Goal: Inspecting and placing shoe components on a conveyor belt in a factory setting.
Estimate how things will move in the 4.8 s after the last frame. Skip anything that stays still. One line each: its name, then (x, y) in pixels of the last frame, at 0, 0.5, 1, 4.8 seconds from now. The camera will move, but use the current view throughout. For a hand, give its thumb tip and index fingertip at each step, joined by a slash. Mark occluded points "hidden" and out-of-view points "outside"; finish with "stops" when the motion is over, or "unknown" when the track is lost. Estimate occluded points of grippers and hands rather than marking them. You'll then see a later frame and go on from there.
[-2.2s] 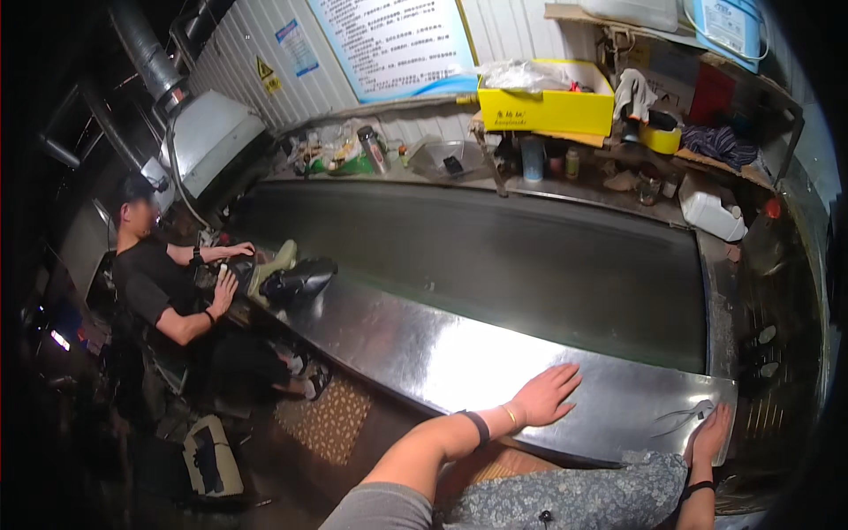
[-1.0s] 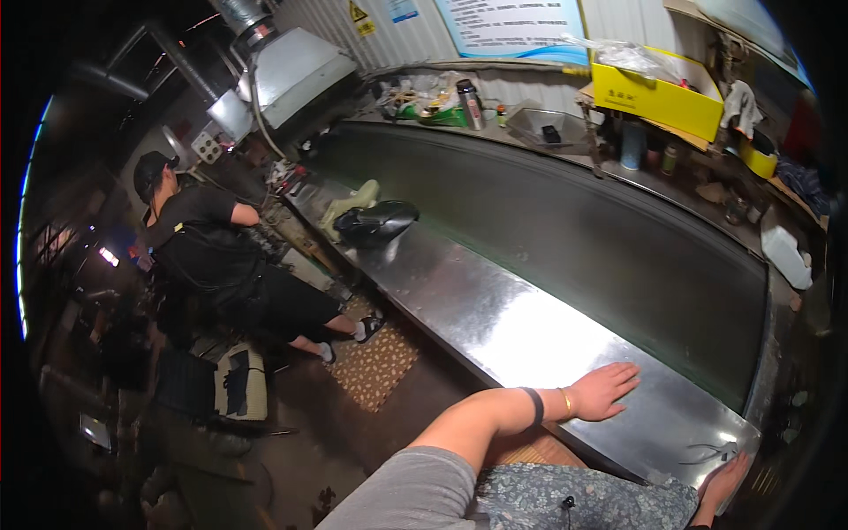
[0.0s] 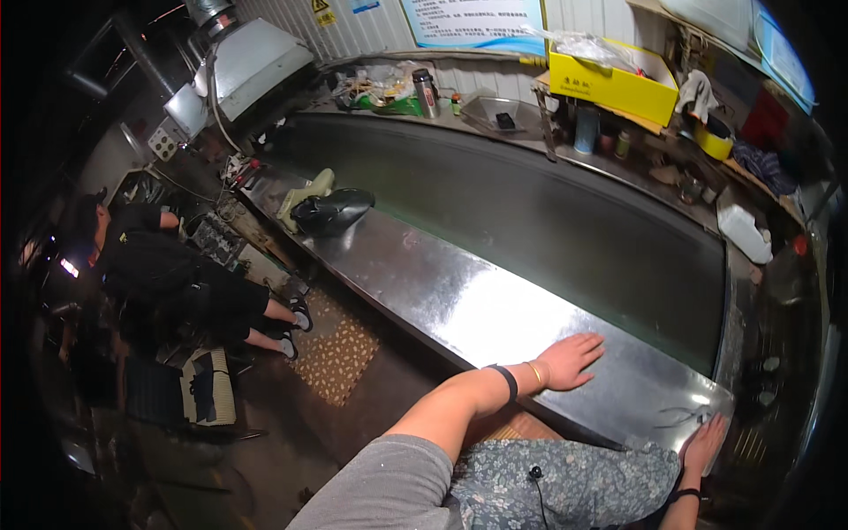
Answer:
left hand: (589, 375)/(601, 347) (606, 129)/(634, 58) (442, 8)/outside (528, 328)/(510, 302)
right hand: (706, 426)/(720, 416) (706, 426)/(718, 416) (705, 428)/(717, 417) (691, 411)/(705, 392)

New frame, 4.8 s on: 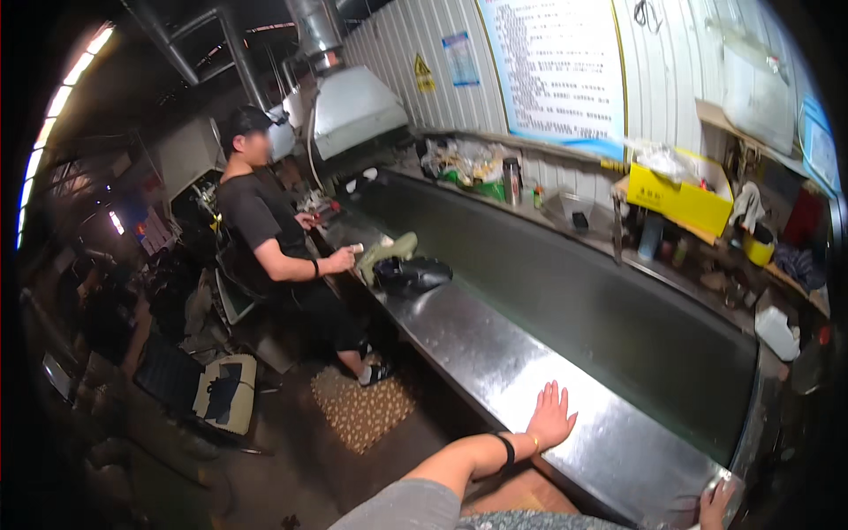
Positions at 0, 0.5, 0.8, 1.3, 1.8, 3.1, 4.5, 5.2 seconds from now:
right hand: (704, 497)/(720, 481) (707, 491)/(723, 481) (715, 508)/(732, 500) stops

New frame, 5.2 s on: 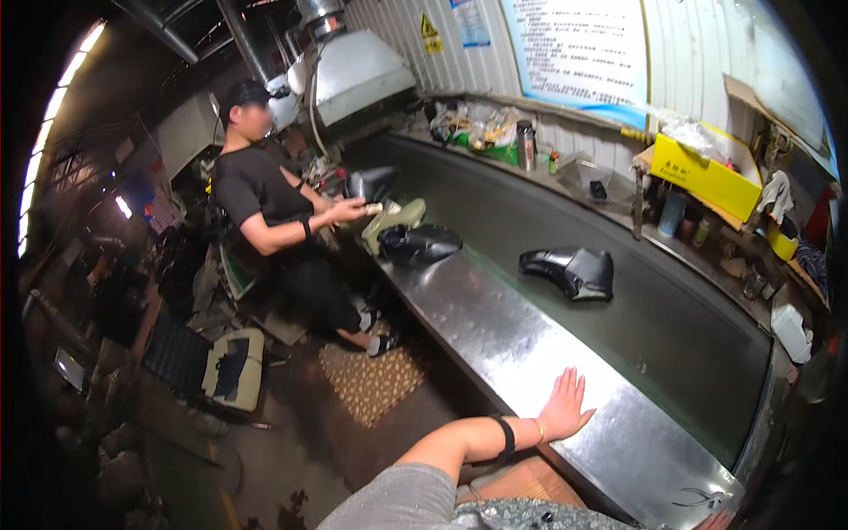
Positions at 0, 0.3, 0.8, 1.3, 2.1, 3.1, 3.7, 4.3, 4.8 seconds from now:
black leather shoe on a last: (572, 270) (572, 270) (572, 270) (572, 270) (572, 270) hidden hidden outside outside
right hand: (715, 515)/(726, 509) (713, 516)/(723, 511) (712, 518)/(723, 511) (713, 518)/(725, 509) outside unknown

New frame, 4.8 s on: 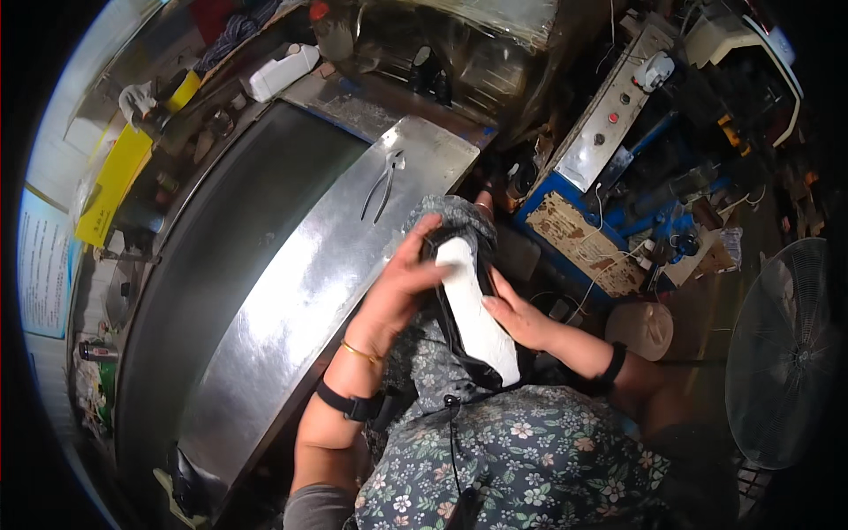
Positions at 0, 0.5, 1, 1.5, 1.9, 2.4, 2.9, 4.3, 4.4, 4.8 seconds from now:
black leather shoe on a last: (472, 307) (446, 297) (469, 298) (482, 314) (480, 317) (573, 318) (531, 279) hidden hidden hidden
left hand: (442, 267)/(446, 230) (435, 305)/(400, 266) (398, 230)/(426, 214) (462, 254)/(456, 224) (483, 289)/(460, 213) (564, 370)/(586, 293) (349, 276)/(339, 256) outside (169, 493)/(177, 501) (176, 514)/(180, 517)
right hand: (482, 297)/(482, 262) (448, 305)/(471, 250) (475, 314)/(489, 265) (472, 234)/(458, 235) (476, 244)/(465, 214) (575, 268)/(542, 247) (597, 249)/(581, 242) (435, 163)/(431, 140) stops

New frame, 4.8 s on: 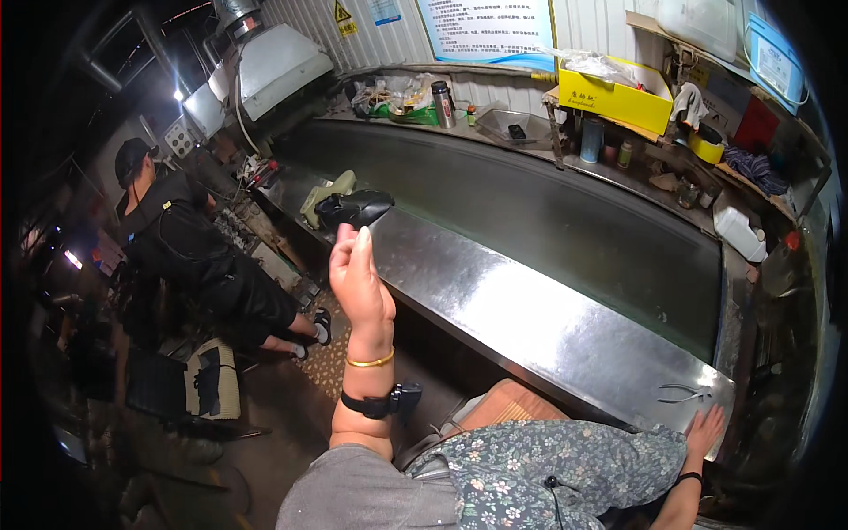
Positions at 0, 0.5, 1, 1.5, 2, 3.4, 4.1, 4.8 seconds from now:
left hand: (360, 233)/(357, 237) (370, 328)/(361, 343) (391, 321)/(377, 340) (338, 468)/(198, 498) (392, 219)/(388, 231) (403, 260)/(437, 273) (480, 263)/(471, 240) (490, 281)/(488, 289)

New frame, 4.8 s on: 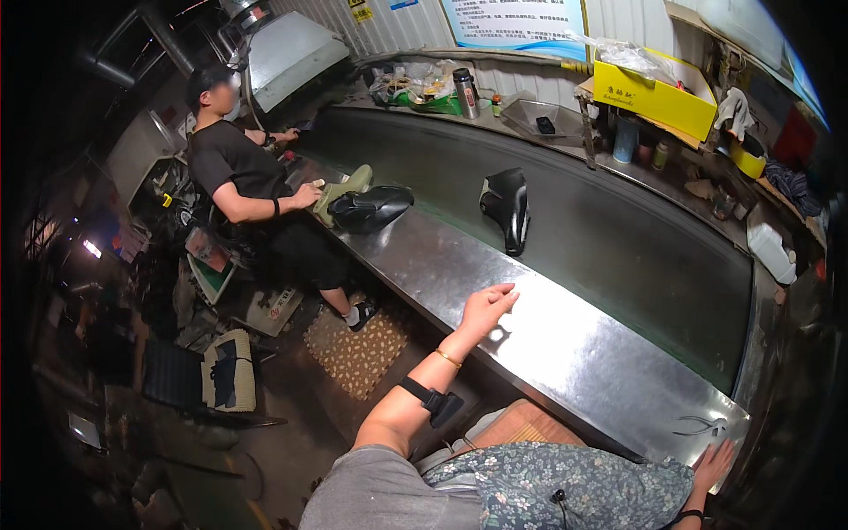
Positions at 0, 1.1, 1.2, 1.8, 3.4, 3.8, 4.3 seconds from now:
left hand: (512, 298)/(510, 304) (498, 289)/(514, 299) (509, 299)/(518, 312) (528, 329)/(522, 336) (423, 384)/(408, 376) (366, 421)/(352, 385) (308, 417)/(194, 463)

